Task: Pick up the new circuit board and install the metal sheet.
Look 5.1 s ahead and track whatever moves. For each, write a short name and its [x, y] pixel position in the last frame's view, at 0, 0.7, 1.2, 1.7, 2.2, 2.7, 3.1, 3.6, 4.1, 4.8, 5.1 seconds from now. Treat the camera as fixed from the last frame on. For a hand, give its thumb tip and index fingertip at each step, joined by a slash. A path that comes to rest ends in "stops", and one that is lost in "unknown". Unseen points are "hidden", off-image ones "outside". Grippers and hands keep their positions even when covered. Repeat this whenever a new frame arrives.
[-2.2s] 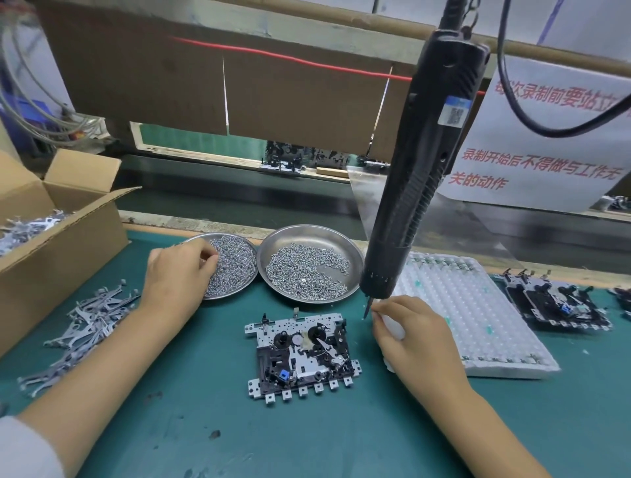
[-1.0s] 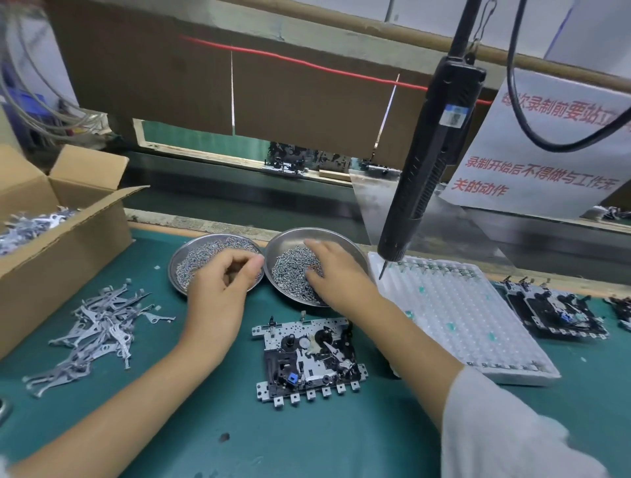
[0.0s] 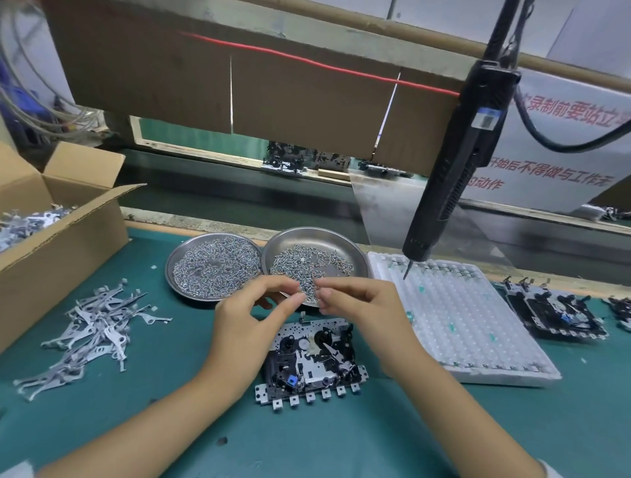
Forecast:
small green and silver component: hidden hidden hidden hidden hidden hidden hidden [359, 318] [331, 316] stops
left hand: [303, 297]/[302, 286] [320, 316]/[316, 296] [327, 319]/[325, 294] [327, 321]/[332, 303] [314, 306]/[315, 296] [314, 304]/[312, 294] [318, 307]/[318, 296] [322, 313]/[325, 294] [326, 322]/[329, 307] [328, 324]/[334, 311] [330, 323]/[332, 305]
right hand: [317, 292]/[313, 279] [324, 308]/[318, 302] [322, 313]/[313, 303] [324, 313]/[320, 308] [424, 284]/[417, 283] [419, 308]/[399, 300] [415, 309]/[396, 299] [361, 334]/[369, 322] [336, 327]/[332, 304] [337, 319]/[332, 305] [332, 324]/[326, 307]

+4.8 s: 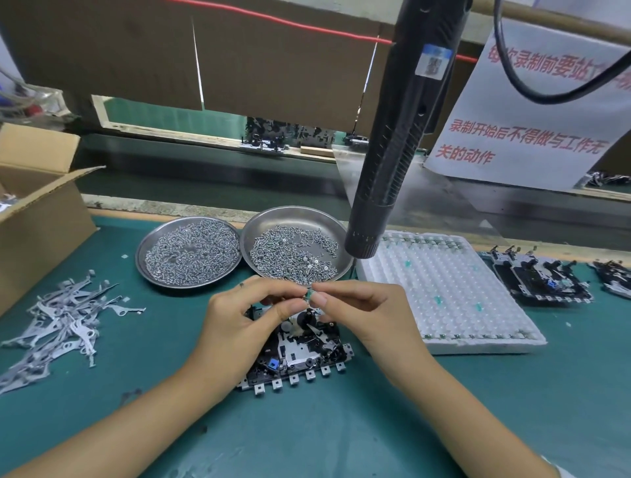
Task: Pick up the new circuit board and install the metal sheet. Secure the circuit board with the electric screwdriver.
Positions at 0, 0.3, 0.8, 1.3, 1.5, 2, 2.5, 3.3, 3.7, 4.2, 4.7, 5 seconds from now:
black electric screwdriver: [404, 120] [404, 120] [404, 120] [404, 120] [404, 120] [404, 120] [404, 120] [402, 139] [388, 192] [373, 204] stops
small green and silver component: [309, 296] [308, 300] [308, 314] [303, 336] [301, 345] [300, 348] [299, 350] [302, 351] hidden hidden hidden hidden
left hand: [305, 305]/[311, 291] [307, 304]/[308, 285] [314, 319]/[321, 291] [273, 300]/[286, 291] [269, 300]/[282, 291] [288, 345]/[295, 325] [301, 367]/[306, 337] [306, 367]/[310, 349] [305, 374]/[306, 353] [302, 372]/[303, 357] stops
right hand: [314, 299]/[309, 285] [311, 305]/[303, 287] [313, 321]/[305, 309] [311, 353]/[304, 346] [300, 353]/[295, 347] [297, 364]/[287, 358] [304, 358]/[291, 352] [349, 160]/[378, 151] [327, 223]/[346, 203] [315, 234]/[334, 218] stops

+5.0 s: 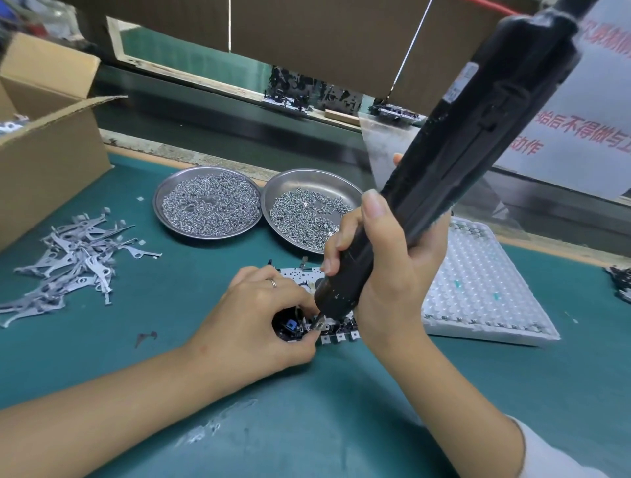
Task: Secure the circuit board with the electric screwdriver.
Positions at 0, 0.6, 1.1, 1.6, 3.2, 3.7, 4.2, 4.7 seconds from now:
black electric screwdriver: [446, 163] [457, 155] [453, 158] [441, 158] [425, 141] [451, 132] [476, 123] [443, 150]
right hand: [367, 195]/[387, 181] [371, 195]/[389, 183] [372, 195]/[391, 180] [360, 197]/[384, 189] [374, 165]/[383, 160] unknown

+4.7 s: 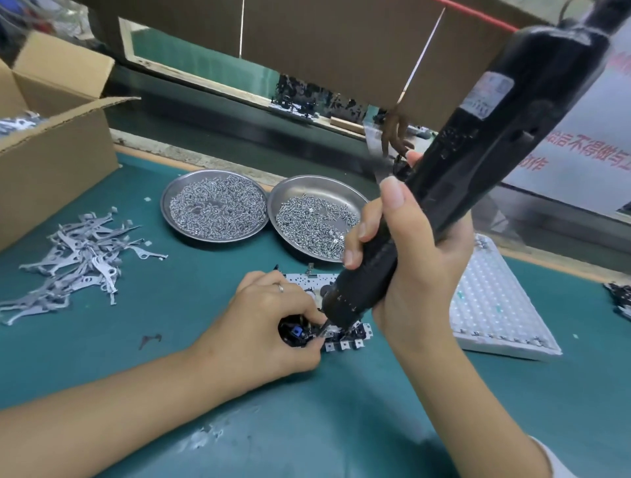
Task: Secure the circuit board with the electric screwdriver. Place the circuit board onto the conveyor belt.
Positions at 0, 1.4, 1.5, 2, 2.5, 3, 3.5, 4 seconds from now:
black electric screwdriver: [461, 169] [461, 173] [461, 174] [463, 174] [457, 175] [467, 175] [476, 147] [524, 106]
left hand: [323, 347]/[322, 333] [325, 344]/[324, 326] [326, 346]/[325, 328] [325, 345]/[323, 328] [323, 348]/[323, 331] [323, 346]/[324, 329] [325, 344]/[330, 320] [268, 244]/[285, 247]
right hand: [380, 186]/[394, 193] [384, 190]/[387, 194] [382, 193]/[390, 197] [385, 194]/[391, 194] [383, 197]/[392, 199] [393, 187]/[406, 188] [420, 215]/[430, 200] [260, 368]/[266, 331]

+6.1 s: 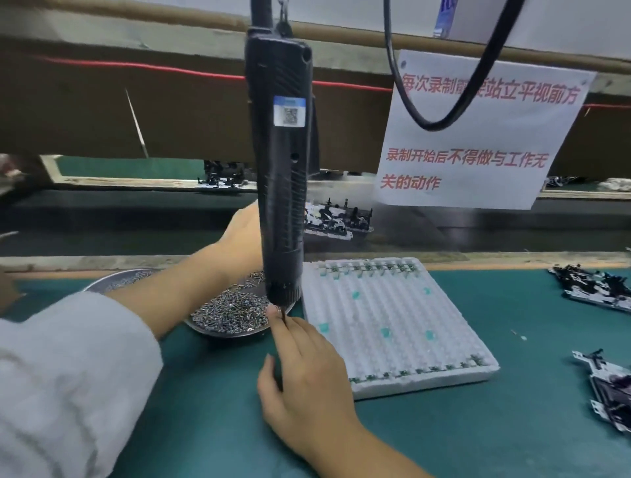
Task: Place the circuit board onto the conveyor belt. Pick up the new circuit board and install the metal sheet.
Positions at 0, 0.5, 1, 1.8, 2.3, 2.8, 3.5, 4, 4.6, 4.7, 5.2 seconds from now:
black and silver circuit board: hidden [196, 336] [183, 440] [186, 422] stops
thin gray metal sheet lever: hidden hidden hidden outside [89, 368] [206, 391] [204, 402] [196, 421] [205, 419] [207, 419] [225, 397]
right hand: [268, 358]/[269, 312] [288, 341]/[294, 306] outside/[193, 406] [193, 458]/[195, 401] [180, 416]/[172, 396] [224, 381]/[209, 368] [220, 403]/[205, 391] [214, 422]/[200, 411] [218, 423]/[218, 416] [220, 423]/[219, 422] [234, 384]/[232, 395]

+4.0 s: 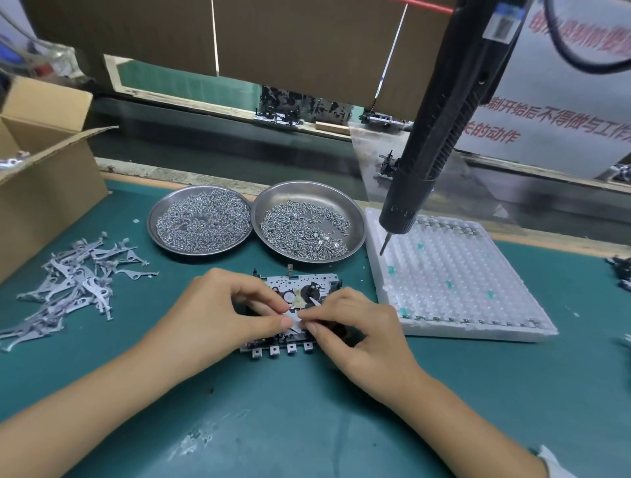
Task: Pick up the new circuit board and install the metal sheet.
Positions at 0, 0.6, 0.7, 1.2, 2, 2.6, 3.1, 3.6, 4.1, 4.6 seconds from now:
thin gray metal sheet lever: [294, 318] [299, 319] [300, 320] [316, 306] [320, 306] stops
left hand: [297, 322]/[296, 305] [300, 323]/[296, 312] [299, 322]/[297, 311] [298, 324]/[297, 302] [223, 226]/[223, 227] [265, 253]/[268, 243] [288, 268]/[288, 255] [291, 270]/[286, 255] [296, 276]/[292, 256] [308, 286]/[303, 257]
right hand: [309, 322]/[297, 311] [309, 325]/[308, 320] [310, 325]/[308, 324] [330, 295]/[322, 305] [324, 301]/[317, 312] [326, 263]/[317, 252] [331, 238]/[324, 236] [329, 231]/[322, 220] [308, 259]/[315, 235] [307, 273]/[312, 257]

